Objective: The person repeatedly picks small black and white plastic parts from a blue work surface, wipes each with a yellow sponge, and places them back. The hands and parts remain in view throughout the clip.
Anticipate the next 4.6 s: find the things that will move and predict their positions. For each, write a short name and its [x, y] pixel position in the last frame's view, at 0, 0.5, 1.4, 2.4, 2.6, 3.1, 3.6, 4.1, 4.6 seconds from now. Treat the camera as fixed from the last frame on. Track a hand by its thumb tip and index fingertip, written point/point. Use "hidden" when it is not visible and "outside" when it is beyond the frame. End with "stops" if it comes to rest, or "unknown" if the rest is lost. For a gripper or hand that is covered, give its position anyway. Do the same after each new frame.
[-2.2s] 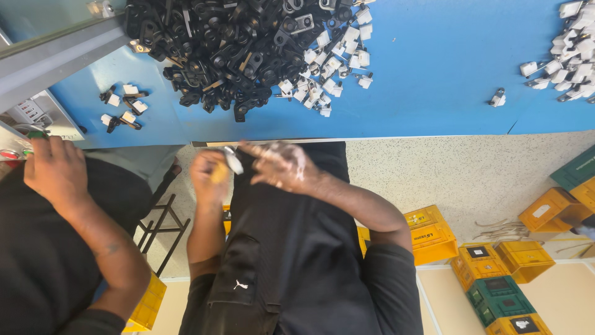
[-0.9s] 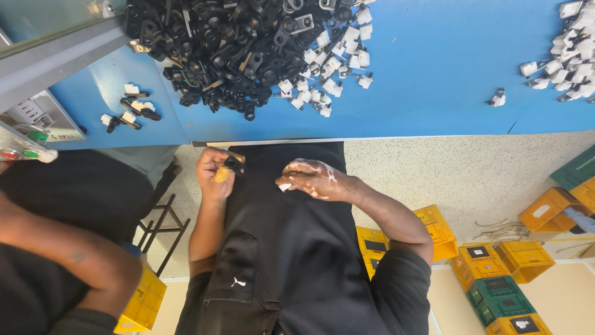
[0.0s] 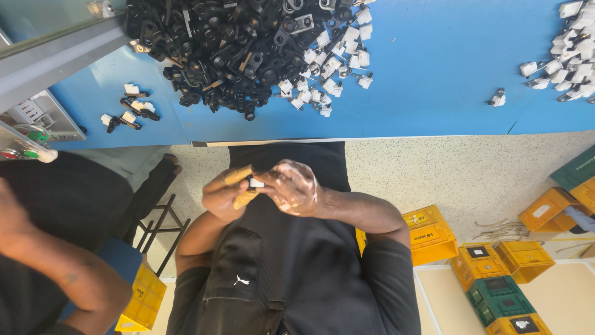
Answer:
black plastic bracket: [250, 183] [262, 193] [258, 201] [259, 194] [207, 125] [157, 92] stops
small white plastic part: [258, 183] [266, 200] hidden [266, 200] [214, 130] [154, 98] stops
black plastic bracket: [249, 110] [249, 110] [249, 110] [249, 110] [249, 110] [247, 112] [256, 164] [263, 188] [263, 181]
small white plastic part: [325, 111] [325, 111] [325, 111] [325, 111] [325, 111] [321, 124] [301, 178] [285, 183] [266, 188]
left hand: [251, 189]/[246, 183] [256, 200]/[248, 182] [250, 217]/[239, 208] [254, 192]/[249, 180] [200, 134]/[195, 127] [246, 126]/[253, 115] [247, 161]/[254, 152] [261, 187]/[264, 175] [256, 189]/[249, 176]
right hand: [260, 188]/[258, 178] [268, 202]/[272, 193] [263, 212]/[271, 200] [264, 201]/[269, 188] [296, 136]/[298, 122] [320, 129]/[322, 113] [303, 185]/[296, 174] [274, 193]/[273, 190] [274, 192]/[281, 182]

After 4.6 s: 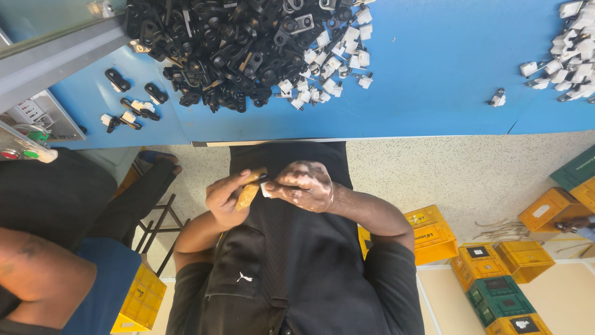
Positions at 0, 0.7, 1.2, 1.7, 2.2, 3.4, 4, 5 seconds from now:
black plastic bracket: [262, 181] [260, 199] [252, 196] [259, 194] [253, 159] hidden hidden hidden
small white plastic part: [266, 189] [271, 209] [268, 207] [266, 205] [257, 165] hidden hidden hidden
black plastic bracket: hidden hidden hidden hidden hidden [249, 154] [270, 171] [259, 182]
small white plastic part: [324, 97] [324, 97] [324, 97] [324, 97] [324, 97] [298, 176] [281, 170] [274, 189]
left hand: [256, 190]/[249, 176] [252, 206]/[244, 196] [253, 213]/[242, 201] [257, 207]/[245, 196] [238, 166]/[234, 155] [243, 154]/[249, 139] [263, 176]/[270, 161] [256, 195]/[247, 176]
right hand: [273, 193]/[281, 182] [266, 206]/[273, 205] [263, 199]/[269, 195] [265, 202]/[276, 201] [268, 173]/[266, 152] [310, 177]/[293, 169] [284, 173]/[286, 165] [270, 195]/[272, 191]

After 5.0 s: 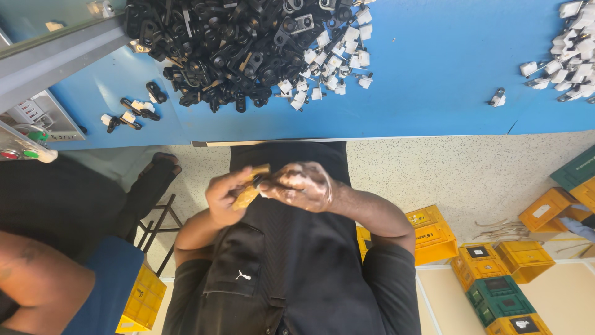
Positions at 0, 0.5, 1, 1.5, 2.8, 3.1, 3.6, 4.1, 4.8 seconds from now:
black plastic bracket: [259, 182] [262, 195] [254, 194] [248, 200] [102, 77] stops
small white plastic part: [275, 188] [271, 199] [264, 203] [256, 208] [98, 80] stops
black plastic bracket: hidden hidden hidden hidden hidden hidden [256, 115] [254, 148] [262, 189]
small white plastic part: [316, 94] [316, 94] [316, 94] [316, 94] [316, 93] [312, 123] [303, 181] [292, 179] [277, 185]
left hand: [256, 196]/[247, 177] [255, 206]/[245, 187] [244, 204]/[231, 198] [245, 208]/[237, 194] [218, 123]/[207, 113] [251, 105]/[236, 99] [268, 119]/[255, 107] [248, 149]/[250, 134] [262, 184]/[264, 176]
right hand: [271, 195]/[272, 191] [267, 207]/[267, 192] [259, 203]/[269, 194] [254, 200]/[269, 202] [315, 100]/[310, 87] [310, 186]/[293, 177] [309, 186]/[293, 176] [299, 185]/[289, 173] [278, 195]/[276, 190]

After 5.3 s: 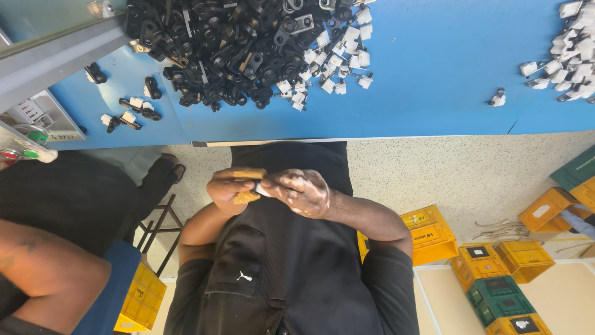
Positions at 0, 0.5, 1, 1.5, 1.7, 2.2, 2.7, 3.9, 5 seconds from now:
black plastic bracket: [258, 184] [265, 190] [263, 198] [248, 196] [252, 199] [277, 206] [164, 120] [129, 72] [129, 72]
small white plastic part: [263, 190] [275, 194] [265, 202] [254, 209] [258, 207] [281, 214] [175, 125] [131, 81] [131, 81]
black plastic bracket: hidden hidden hidden hidden hidden hidden hidden [255, 145] [270, 180]
small white plastic part: hidden hidden hidden hidden [298, 106] [298, 106] [300, 107] [298, 158] [277, 180]
left hand: [256, 189]/[253, 185] [266, 198]/[256, 180] [255, 208]/[249, 197] [247, 205]/[234, 196] [251, 203]/[238, 194] [265, 211]/[258, 201] [172, 136]/[162, 131] [247, 142]/[250, 132] [271, 186]/[266, 177]
right hand: [269, 185]/[271, 186] [273, 195]/[277, 188] [266, 204]/[273, 197] [252, 202]/[263, 202] [256, 201]/[266, 199] [284, 216]/[288, 204] [301, 123]/[297, 111] [299, 164]/[298, 144] [279, 183]/[282, 180]

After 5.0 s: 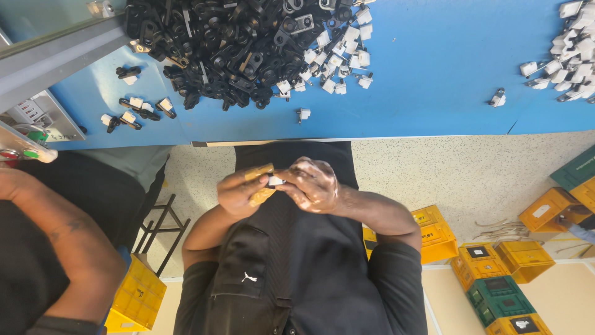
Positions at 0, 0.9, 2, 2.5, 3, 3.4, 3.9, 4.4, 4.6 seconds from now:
black plastic bracket: [269, 181] [266, 199] [267, 197] [266, 210] [272, 216] [161, 120] [153, 84] stops
small white plastic part: [276, 181] [274, 208] hidden [273, 219] [276, 224] [170, 123] [163, 92] stops
black plastic bracket: hidden hidden hidden hidden hidden hidden [213, 135] [265, 184] [266, 191]
small white plastic part: [304, 114] [304, 114] [304, 114] [304, 114] [304, 114] [302, 116] [294, 140] [278, 185] [270, 189]
left hand: [270, 186]/[265, 177] [263, 205]/[253, 193] [258, 218]/[249, 208] [263, 225]/[250, 204] [265, 215]/[255, 201] [173, 128]/[159, 123] [220, 141]/[213, 134] [257, 185]/[265, 172] [261, 192]/[269, 182]
right hand: [278, 183]/[281, 180] [276, 205]/[275, 196] [269, 203]/[287, 205] [269, 216]/[290, 214] [273, 239]/[278, 215] [303, 127]/[292, 113] [304, 202]/[286, 193] [281, 189]/[281, 184] [276, 198]/[276, 194]

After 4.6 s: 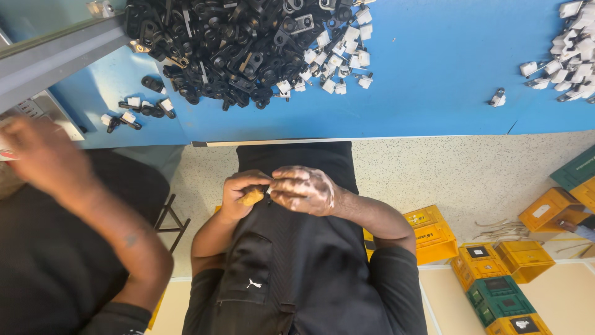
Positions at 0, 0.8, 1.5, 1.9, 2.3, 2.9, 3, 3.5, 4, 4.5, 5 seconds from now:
black plastic bracket: [267, 191] [262, 184] [270, 192] [268, 190] [263, 193] [263, 199] [263, 200] [256, 165] hidden hidden hidden
small white plastic part: [271, 190] [272, 187] [281, 198] [276, 200] [270, 202] [272, 207] [271, 207] [261, 172] hidden hidden hidden
black plastic bracket: hidden hidden hidden hidden hidden hidden hidden hidden [182, 97] [250, 159] [271, 192]
small white plastic part: [340, 88] [340, 88] [340, 88] [340, 88] [340, 88] [340, 88] [340, 88] [340, 88] [333, 94] [303, 170] hidden
left hand: [261, 192]/[269, 182] [263, 194]/[254, 170] [264, 204]/[255, 193] [259, 201]/[250, 193] [264, 198]/[252, 189] [259, 210]/[248, 194] [259, 210]/[250, 189] [245, 167]/[236, 159] [190, 100]/[177, 93] [237, 159]/[242, 145] [267, 192]/[271, 180]
right hand: [276, 198]/[276, 194] [272, 183]/[281, 189] [274, 208]/[282, 193] [271, 203]/[278, 194] [270, 197]/[291, 200] [270, 195]/[284, 198] [269, 194]/[286, 199] [269, 170]/[265, 151] [328, 97]/[337, 83] [300, 176]/[299, 164] [283, 197]/[287, 193]

